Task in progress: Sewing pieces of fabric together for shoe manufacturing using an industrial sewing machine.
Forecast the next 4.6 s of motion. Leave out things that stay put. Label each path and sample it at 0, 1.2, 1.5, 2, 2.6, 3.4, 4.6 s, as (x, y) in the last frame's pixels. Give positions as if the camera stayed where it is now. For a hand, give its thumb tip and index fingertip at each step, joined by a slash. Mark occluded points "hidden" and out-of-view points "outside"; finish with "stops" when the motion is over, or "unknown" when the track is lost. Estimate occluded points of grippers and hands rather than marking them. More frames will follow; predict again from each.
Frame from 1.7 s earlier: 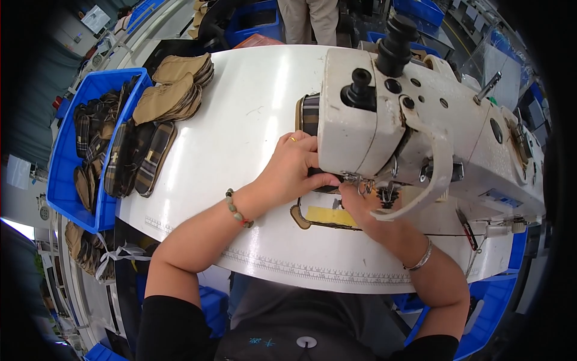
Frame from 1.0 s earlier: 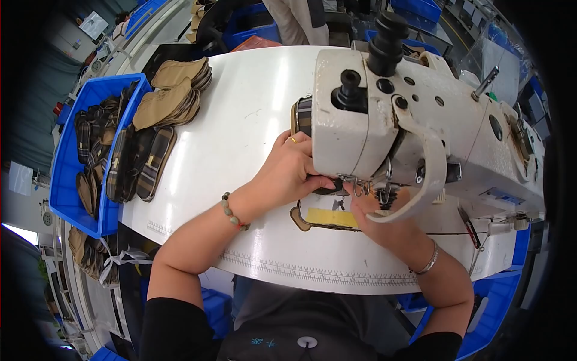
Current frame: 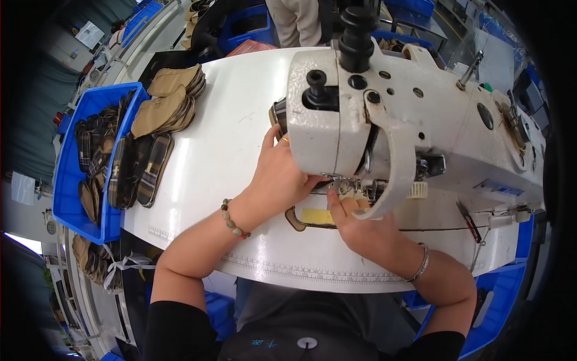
plaid zippered fabric piece with tan lining: (285, 131) (271, 148) (267, 159) (258, 172) (263, 167) (264, 166) (268, 159)
left hand: (320, 180)/(326, 164) (315, 176)/(323, 162) (319, 180)/(324, 168) (320, 175)/(325, 162) (303, 203)/(318, 193) (311, 201)/(325, 191) (312, 191)/(322, 183)
right hand: (347, 215)/(333, 194) (341, 215)/(325, 195) (329, 210)/(324, 201) (335, 212)/(328, 199) (337, 215)/(331, 202) (341, 212)/(336, 207) (348, 211)/(348, 207)

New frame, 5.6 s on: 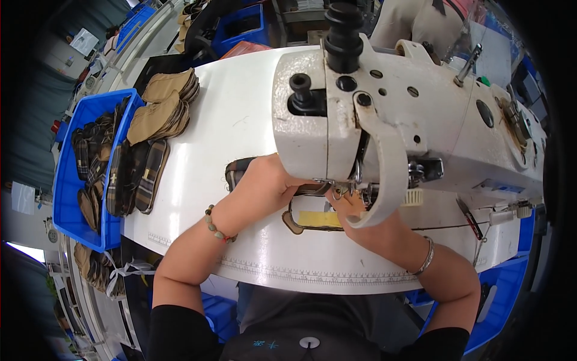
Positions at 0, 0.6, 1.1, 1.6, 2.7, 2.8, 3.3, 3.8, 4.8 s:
plaid zippered fabric piece with tan lining: (266, 175) (263, 177) (262, 186) (282, 227) (285, 224) (288, 228) (292, 233) (304, 235) (309, 220)
left hand: (298, 188)/(318, 180) (306, 195)/(319, 187) (309, 197)/(323, 185) (310, 201)/(321, 189) (304, 196)/(318, 187) (306, 197)/(319, 187) (310, 201)/(321, 190) (314, 203)/(317, 195) (309, 233)/(320, 219)
right hand: (343, 212)/(342, 205) (334, 212)/(337, 207) (338, 209)/(338, 203) (343, 209)/(342, 202) (333, 212)/(332, 206) (332, 214)/(331, 207) (334, 215)/(331, 211) (338, 214)/(338, 209) (329, 263)/(340, 259)

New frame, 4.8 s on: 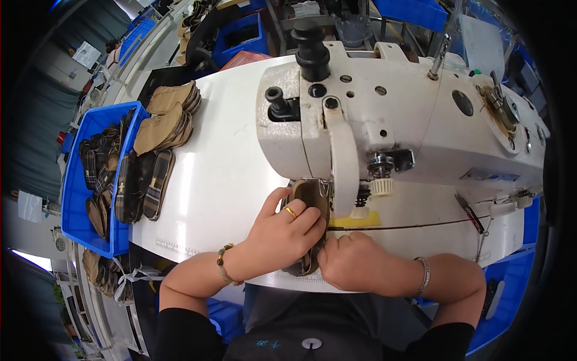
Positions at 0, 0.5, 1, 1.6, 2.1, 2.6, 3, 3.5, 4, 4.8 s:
plaid zippered fabric piece with tan lining: (308, 221) (308, 218) (310, 219) (309, 218) (310, 192) (308, 192) (304, 191) (304, 196) (305, 195) (278, 154)
left hand: (308, 233)/(318, 220) (310, 236)/(319, 219) (306, 239)/(320, 225) (316, 218)/(322, 205) (308, 223)/(317, 209) (312, 236)/(321, 219) (307, 234)/(320, 218) (305, 233)/(314, 222) (312, 237)/(321, 230) (313, 200)/(319, 188)
right hand: (330, 263)/(340, 259) (329, 263)/(335, 259) (329, 262)/(336, 259) (337, 247)/(335, 234) (338, 229)/(335, 220) (332, 232)/(332, 226) (334, 233)/(340, 232) (334, 239)/(333, 229) (335, 256)/(330, 243) (341, 223)/(333, 209)

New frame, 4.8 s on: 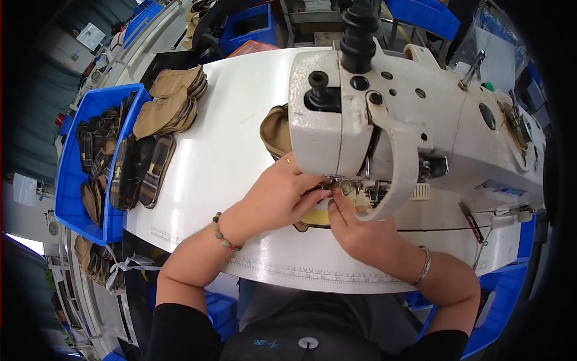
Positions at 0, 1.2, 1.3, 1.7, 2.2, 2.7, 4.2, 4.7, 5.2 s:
plaid zippered fabric piece with tan lining: (284, 147) (277, 155) (276, 156) (274, 156) (277, 151) (281, 144) (278, 144) (276, 145) (278, 154)
left hand: (318, 197)/(325, 185) (311, 207)/(326, 191) (314, 202)/(328, 187) (312, 204)/(324, 188) (302, 199)/(315, 182) (310, 194)/(323, 185) (314, 197)/(327, 187) (307, 195)/(321, 184) (309, 198)/(319, 188)
right hand: (344, 222)/(337, 207) (336, 223)/(331, 210) (339, 219)/(335, 211) (339, 216)/(334, 208) (352, 203)/(345, 191) (345, 213)/(347, 206) (341, 213)/(347, 210) (346, 212)/(352, 206) (340, 207)/(342, 199)

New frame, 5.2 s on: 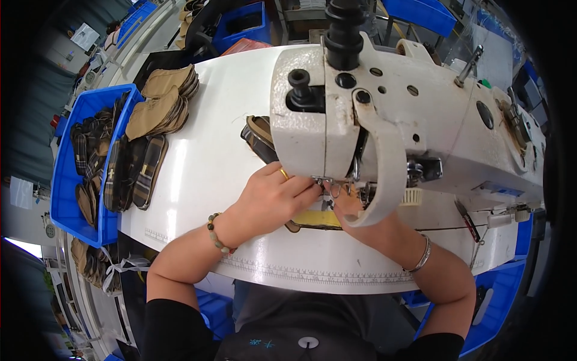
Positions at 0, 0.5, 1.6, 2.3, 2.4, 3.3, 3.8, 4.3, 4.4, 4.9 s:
plaid zippered fabric piece with tan lining: (271, 153) (273, 151) (267, 167) (261, 164) (261, 162) (264, 167) (265, 160) (264, 196) (281, 214) (496, 321)
left hand: (302, 198)/(313, 188) (306, 197)/(316, 188) (307, 200)/(316, 188) (303, 198)/(315, 186) (307, 200)/(319, 187) (311, 200)/(320, 186) (315, 192)/(318, 180) (300, 231)/(309, 228) (310, 255)/(322, 256) (276, 248)/(280, 244)
right hand: (334, 207)/(337, 198) (331, 207)/(331, 193) (334, 209)/(337, 206) (336, 226)/(344, 205) (337, 226)/(344, 205) (335, 210)/(342, 211) (338, 209)/(337, 205) (336, 219)/(336, 195) (328, 244)/(330, 210) unknown

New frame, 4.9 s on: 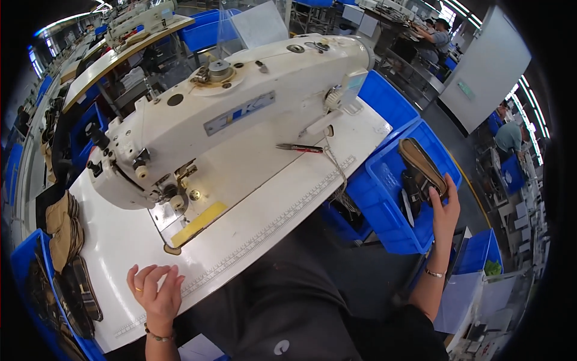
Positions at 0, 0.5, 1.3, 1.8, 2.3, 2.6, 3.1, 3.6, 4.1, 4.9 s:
tan oval fabric piece: (61, 244) (61, 244) (111, 235) (155, 241) stops
plaid zippered fabric piece with tan lining: (85, 289) (85, 289) (85, 289) (80, 285) (138, 270) (160, 280) (186, 292) (183, 285) (185, 294) (194, 305)
left hand: (181, 279)/(176, 273) (91, 254)/(88, 250) (114, 234)/(111, 237) (95, 284)/(88, 290) (123, 273)/(138, 272) (137, 289)/(146, 280) (166, 269)/(176, 274) (192, 280)/(187, 277) (201, 289)/(205, 278) (188, 295)/(189, 295)
right hand: (431, 189)/(442, 174) (249, 217)/(239, 211) (198, 259)/(181, 254) (203, 263)/(181, 242) (193, 277)/(168, 252) (202, 279)/(187, 269) (211, 288)/(213, 283) (193, 275)/(196, 275) (197, 275)/(205, 279) (216, 300)/(220, 294)

